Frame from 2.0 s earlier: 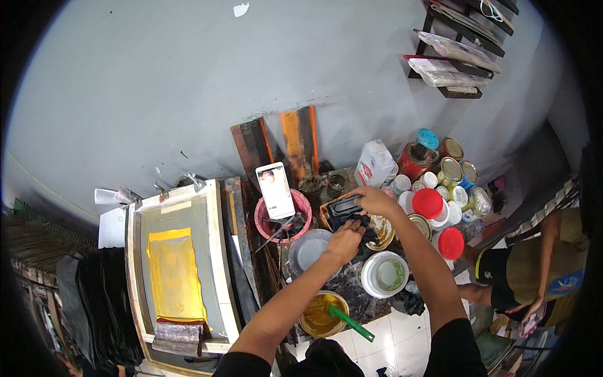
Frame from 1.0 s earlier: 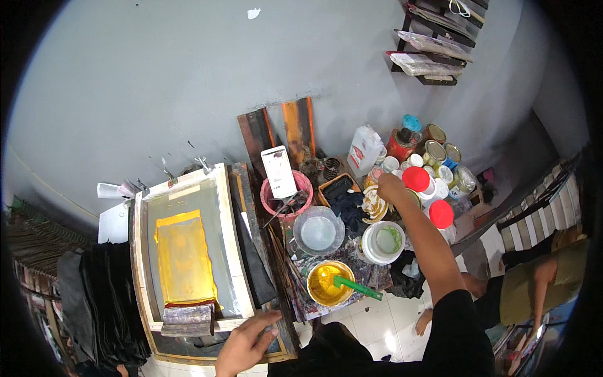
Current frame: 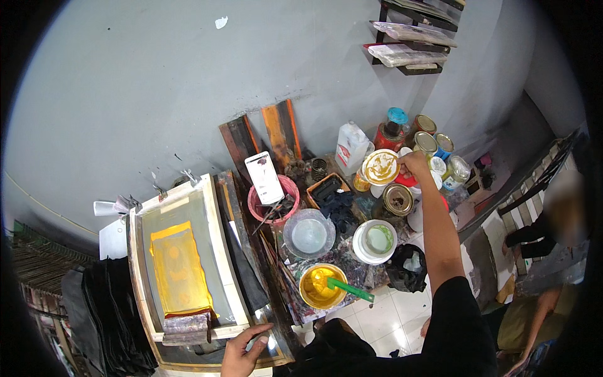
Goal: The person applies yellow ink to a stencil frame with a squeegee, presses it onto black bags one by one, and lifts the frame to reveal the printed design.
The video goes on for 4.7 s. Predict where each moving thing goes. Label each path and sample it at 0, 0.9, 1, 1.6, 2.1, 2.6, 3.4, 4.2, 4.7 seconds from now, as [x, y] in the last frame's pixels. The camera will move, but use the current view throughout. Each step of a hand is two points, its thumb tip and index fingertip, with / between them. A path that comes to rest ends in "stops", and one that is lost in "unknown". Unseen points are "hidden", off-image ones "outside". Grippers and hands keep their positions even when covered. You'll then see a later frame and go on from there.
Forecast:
wooden screen-printing stencil frame: [184, 263] [184, 263] [184, 263] [184, 263] [184, 263] [184, 263] [184, 263] [137, 212] [138, 165]
ink-stained squeegee: [187, 329] [187, 329] [187, 329] [187, 329] [187, 329] [187, 329] [185, 327] [60, 212] [63, 142]
black tote bag: [249, 273] [249, 273] [249, 273] [249, 273] [249, 273] [249, 273] [249, 273] [183, 271] [166, 286]
left hand: [266, 340]/[268, 329] [275, 344]/[278, 333] [277, 345]/[280, 334] [280, 350]/[281, 338] [248, 370]/[250, 357] [184, 369]/[188, 359] [180, 338]/[153, 314] [147, 299]/[131, 292] [131, 297]/[131, 287]
right hand: [398, 160]/[399, 163] [387, 198]/[381, 194] [374, 204]/[371, 199] [327, 227]/[330, 218] [206, 233]/[213, 213] [225, 232]/[232, 193] [212, 341]/[201, 322] [74, 214]/[70, 190] [70, 135]/[72, 110]

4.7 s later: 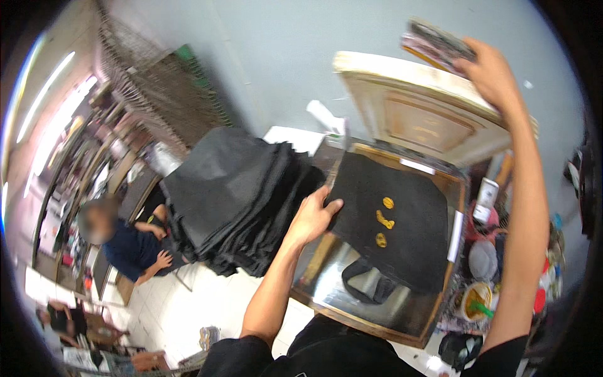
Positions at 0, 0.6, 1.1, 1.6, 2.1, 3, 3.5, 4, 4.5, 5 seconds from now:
wooden screen-printing stencil frame: [426, 115] [438, 110] [440, 112] [429, 116] [416, 117] [410, 108] [412, 107] [412, 109] [397, 211] [394, 222]
ink-stained squeegee: [439, 47] [447, 40] [444, 43] [439, 48] [428, 52] [420, 39] [424, 39] [422, 44] [407, 216] [380, 245]
black tote bag: [388, 221] [186, 169] [189, 174] [189, 174] [189, 174] hidden hidden hidden hidden hidden
black tote bag: [215, 184] [215, 184] [224, 211] [218, 182] [329, 254] [388, 231] [392, 227] [396, 222] [376, 266] [376, 266]
left hand: [342, 206]/[336, 196] [132, 188]/[127, 182] [217, 237]/[215, 228] [207, 237]/[203, 234] [370, 311]/[377, 298] [437, 210]/[425, 181] unknown
right hand: [461, 57]/[465, 43] [469, 50]/[473, 34] [462, 57]/[464, 48] [456, 60]/[462, 55] [452, 65]/[451, 56] [453, 52]/[454, 53] [458, 54]/[459, 52] [454, 58]/[457, 61] [422, 237]/[430, 221] [395, 260]/[397, 248]

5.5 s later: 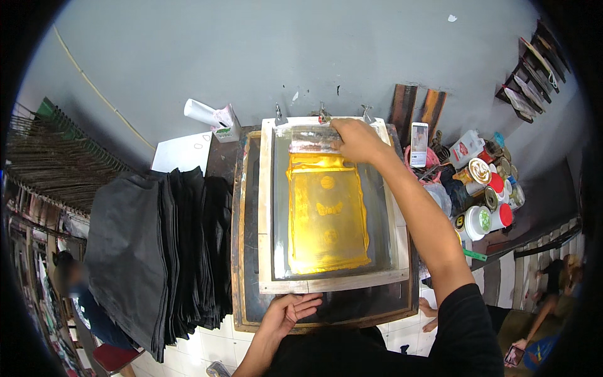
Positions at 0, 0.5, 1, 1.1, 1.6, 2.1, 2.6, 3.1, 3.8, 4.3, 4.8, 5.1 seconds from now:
wooden screen-printing stencil frame: [329, 203] [330, 203] [330, 203] [330, 203] [330, 203] [330, 203] [334, 187] [330, 81] [339, 60] [338, 62] [337, 65] [323, 72]
ink-stained squeegee: [320, 140] [307, 154] [314, 150] [313, 155] [318, 200] [327, 267] [339, 218] outside outside outside outside outside
black tote bag: [344, 302] [344, 302] [344, 302] [344, 302] [344, 302] [344, 302] [344, 302] [331, 215] [88, 248] [76, 314] stops
black tote bag: [126, 254] [126, 254] [126, 254] [126, 254] [126, 254] [126, 254] [126, 254] [126, 254] [126, 254] [120, 260] [228, 253] [312, 249]
left hand: [298, 297]/[310, 294] [285, 265]/[293, 269] [300, 160]/[298, 142] [300, 163]/[297, 149] [305, 208]/[301, 195] [310, 291]/[301, 265] [260, 289]/[179, 236] [261, 230]/[253, 228] [64, 296]/[50, 290] [158, 297]/[151, 295] [338, 279]/[320, 283] [389, 246]/[372, 254]
right hand: [335, 143]/[336, 129] [313, 159]/[320, 144] [325, 157]/[330, 142] [327, 163]/[332, 149] [335, 206]/[341, 193] [344, 270]/[346, 264] [379, 232]/[386, 215] [375, 3]/outside outside outside outside outside

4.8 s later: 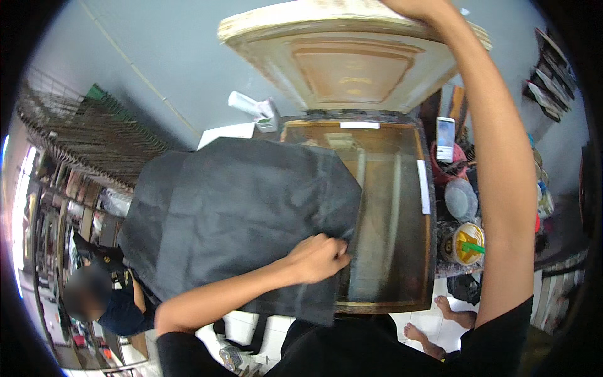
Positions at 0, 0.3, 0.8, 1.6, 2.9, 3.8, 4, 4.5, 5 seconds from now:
wooden screen-printing stencil frame: [354, 61] [342, 68] [337, 65] [342, 62] [353, 189] [352, 189] [352, 189] [352, 189] [347, 164]
ink-stained squeegee: outside outside outside outside [353, 217] [342, 158] [339, 178] [341, 248] [342, 163]
black tote bag: [253, 221] [333, 231] [344, 210] [352, 194] [347, 281] stops
left hand: [351, 257]/[333, 259] [407, 235]/[391, 242] [401, 177]/[372, 140] [410, 163]/[375, 133] [325, 270]/[325, 283] [323, 170]/[318, 156] [325, 183]/[320, 171] [323, 268]/[315, 244] [285, 232]/[218, 194]
right hand: outside outside outside outside [368, 221]/[372, 209] [352, 165]/[358, 153] [353, 186]/[360, 174] [360, 255]/[361, 250] [385, 180]/[382, 152]

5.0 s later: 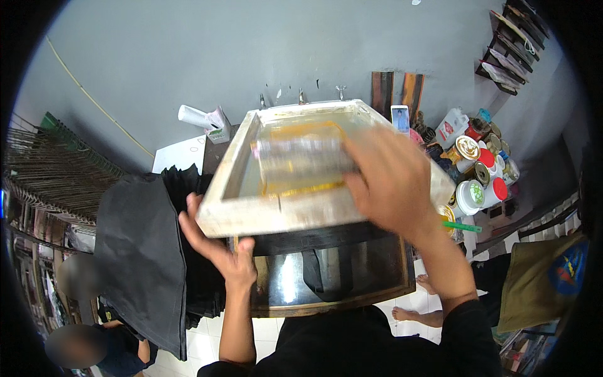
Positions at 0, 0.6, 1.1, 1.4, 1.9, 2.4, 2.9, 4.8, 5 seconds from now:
wooden screen-printing stencil frame: [311, 162] [304, 69] [311, 55] [311, 57] [308, 60] [295, 63] [301, 59] [305, 55] [306, 53]
ink-stained squeegee: [307, 162] outside outside outside outside outside outside stops
black tote bag: [320, 243] [312, 192] [112, 236] [101, 284] [84, 290] [84, 290] hidden hidden hidden
black tote bag: [141, 254] [141, 254] [141, 254] [141, 254] [160, 260] [304, 226] [319, 205] [323, 193] [323, 191]
left hand: [258, 242]/[182, 212] [259, 209]/[254, 199] [70, 301]/[63, 290] [69, 295]/[55, 288] [231, 289]/[213, 296] [372, 213]/[363, 217] [355, 157]/[323, 135] [357, 157]/[327, 131] [358, 155]/[329, 129]
right hand: [354, 174]/[349, 146] outside outside outside outside outside outside stops

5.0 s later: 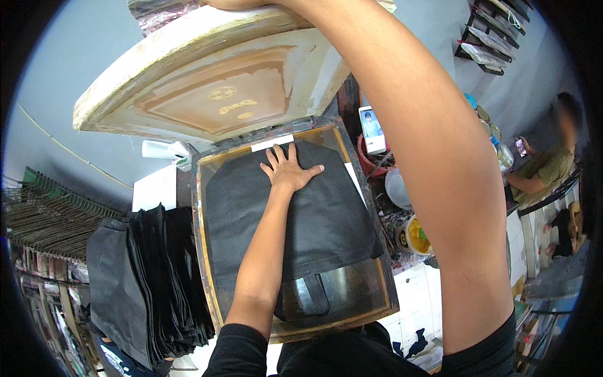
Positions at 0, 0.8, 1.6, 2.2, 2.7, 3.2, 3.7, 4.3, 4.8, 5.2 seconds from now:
wooden screen-printing stencil frame: [224, 83] [279, 212] [286, 212] [274, 218] [274, 218] [274, 218] [253, 220] [239, 99] [249, 73] [249, 68]
ink-stained squeegee: [167, 13] [272, 269] [264, 186] [262, 166] [259, 201] [276, 281] [254, 265] [179, 37] [191, 5] [191, 0]
black tote bag: [291, 213] [287, 318] [287, 318] [287, 318] [287, 318] [287, 318] [287, 318] [272, 221] [90, 267] [92, 299]
left hand: [324, 170]/[290, 145] [261, 305]/[271, 306] [268, 309]/[276, 307] [235, 220]/[235, 214] [249, 211]/[241, 199] [265, 296]/[256, 279] [234, 304]/[156, 281] [213, 259]/[208, 250] [52, 321]/[50, 316] [85, 337]/[73, 331]
right hand: outside [296, 272]/[291, 258] [280, 187]/[278, 177] [268, 171]/[273, 158] [275, 203]/[278, 190] [298, 281]/[296, 273] [297, 268]/[283, 256] [214, 25]/outside outside outside

